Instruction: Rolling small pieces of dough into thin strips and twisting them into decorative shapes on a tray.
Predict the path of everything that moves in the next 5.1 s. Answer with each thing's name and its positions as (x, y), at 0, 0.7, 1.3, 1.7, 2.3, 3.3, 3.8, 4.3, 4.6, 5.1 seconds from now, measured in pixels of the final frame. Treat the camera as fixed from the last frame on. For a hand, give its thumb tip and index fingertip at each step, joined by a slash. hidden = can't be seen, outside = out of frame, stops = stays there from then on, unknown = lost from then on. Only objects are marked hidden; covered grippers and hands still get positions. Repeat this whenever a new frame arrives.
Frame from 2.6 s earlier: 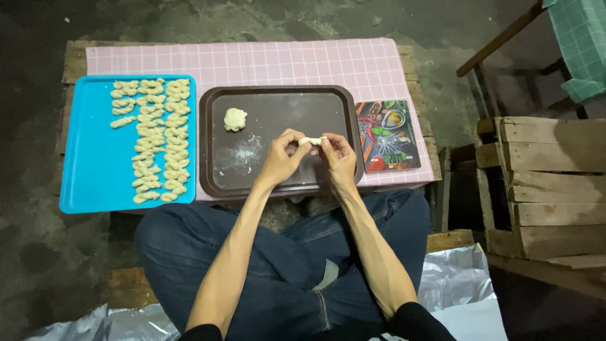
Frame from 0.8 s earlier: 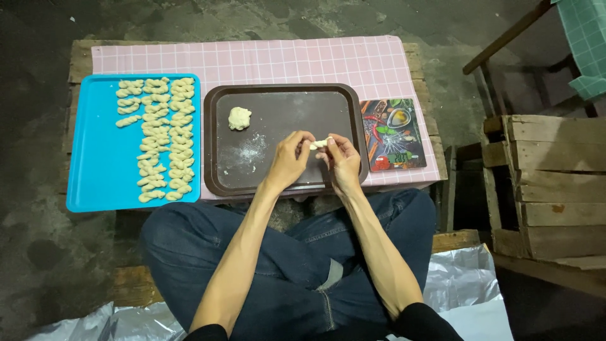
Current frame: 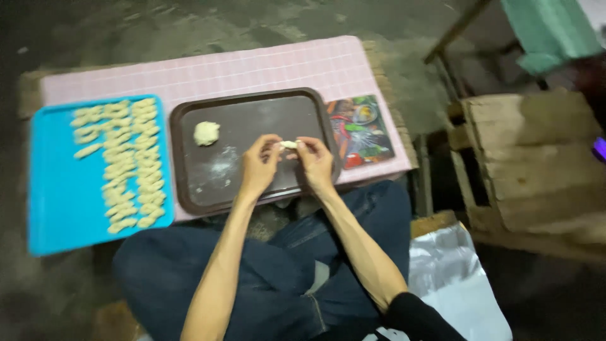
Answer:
twisted dough strip: (289, 145) (290, 144) (281, 149) (279, 150) (281, 151) (95, 161) (92, 158) stops
left hand: (276, 146)/(279, 139) (275, 144)/(276, 146) (267, 144)/(273, 151) (265, 145)/(275, 149) (272, 144)/(276, 149) (98, 165)/(98, 157) (94, 159)/(92, 155) (97, 153)/(91, 151) (89, 151)/(85, 150) (85, 147)/(86, 143)
right hand: (298, 142)/(299, 138) (296, 142)/(296, 137) (287, 152)/(283, 144) (287, 154)/(280, 145) (288, 152)/(282, 146) (262, 182)/(251, 183) (258, 189)/(243, 185) stops

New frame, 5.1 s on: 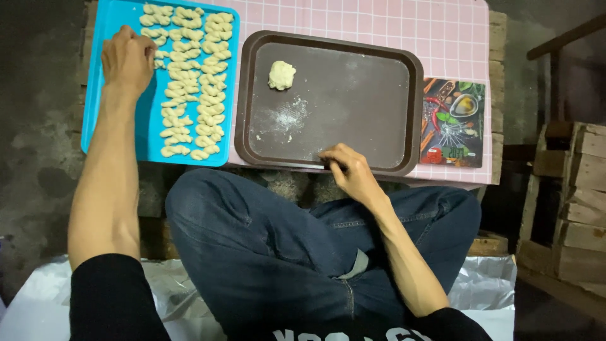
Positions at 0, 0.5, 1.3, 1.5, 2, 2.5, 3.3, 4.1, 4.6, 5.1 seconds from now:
round dough lump: (281, 75) (281, 75) (281, 75) (281, 75) (279, 64) (321, 74) (351, 122) (360, 120) (347, 117) (355, 127)
left hand: (149, 49)/(151, 45) (148, 67)/(148, 55) (198, 51)/(196, 42) (256, 62)/(253, 52) (274, 77)/(276, 53) (320, 80)/(324, 66) (363, 115)/(352, 124) (361, 97)/(357, 126) (359, 112)/(351, 129) (363, 109)/(350, 133)
right hand: (334, 165)/(321, 156) (335, 164)/(322, 153) (340, 161)/(330, 150) (344, 158)/(334, 149) (347, 149)/(339, 143) (350, 135)/(357, 112) (358, 132)/(361, 126) (356, 137)/(375, 107) (354, 135)/(353, 127) (373, 127)/(369, 121)

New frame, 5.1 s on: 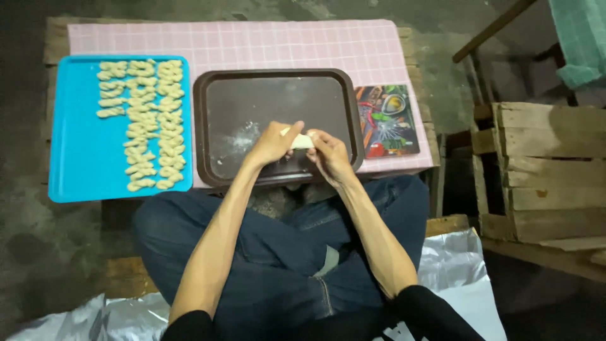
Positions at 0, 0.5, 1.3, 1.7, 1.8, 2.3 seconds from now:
round dough lump: (295, 139) (293, 135) (252, 114) (250, 123) stops
small dough piece: hidden hidden (338, 124) (320, 133) (320, 136) hidden
left hand: (299, 123)/(295, 146) (304, 130)/(296, 138) (267, 112)/(255, 111) (255, 132)/(248, 112) (265, 126)/(254, 108) (315, 133)/(326, 111)
right hand: (312, 136)/(308, 133) (298, 150)/(301, 132) (337, 124)/(339, 112) (318, 133)/(321, 127) (318, 135)/(319, 128) (305, 153)/(296, 136)

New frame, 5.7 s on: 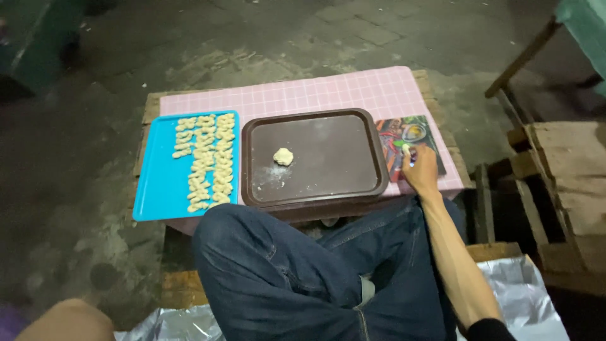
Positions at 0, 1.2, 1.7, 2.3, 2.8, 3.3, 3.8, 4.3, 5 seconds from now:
round dough lump: (283, 157) (283, 157) (283, 157) (283, 157) (285, 154) (282, 153) (271, 151) (260, 149) (260, 149)
small dough piece: (406, 150) (406, 150) (407, 151) (407, 155) (405, 153) (381, 157) (357, 161) (332, 166) (322, 162)
larger dough lump: hidden hidden (348, 125) (348, 125) (286, 138) (280, 136) (273, 137) (266, 135) (266, 135)
right hand: (404, 155)/(408, 151) (404, 157)/(409, 151) (405, 155)/(411, 150) (404, 158)/(413, 149) (406, 157)/(407, 148) (321, 160)/(321, 146) (308, 153)/(321, 133) (328, 188)/(334, 167) (313, 178)/(325, 156)

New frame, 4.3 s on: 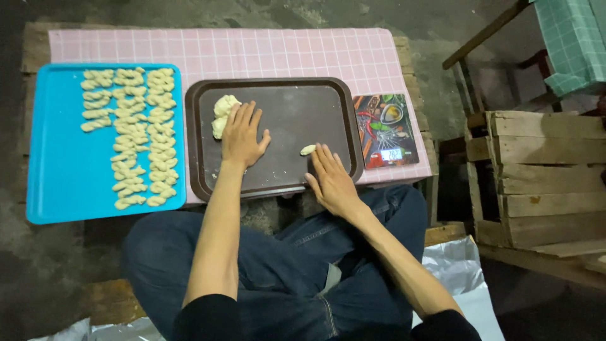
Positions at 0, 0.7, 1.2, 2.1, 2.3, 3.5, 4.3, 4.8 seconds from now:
small dough piece: (308, 150) (295, 144) (297, 143) (300, 141) (304, 151) (296, 131) (301, 145) (297, 139)
left hand: (268, 130)/(259, 110) (260, 133)/(256, 116) (259, 134)/(255, 115) (263, 135)/(257, 116) (263, 135)/(258, 116) (264, 137)/(257, 117) (265, 142)/(262, 123) (261, 141)/(263, 124)
right hand: (304, 176)/(310, 150) (286, 164)/(299, 136) (273, 116)/(290, 92) (281, 151)/(296, 127) (288, 181)/(300, 153) (277, 138)/(295, 113) (279, 167)/(295, 140) (273, 154)/(290, 130)

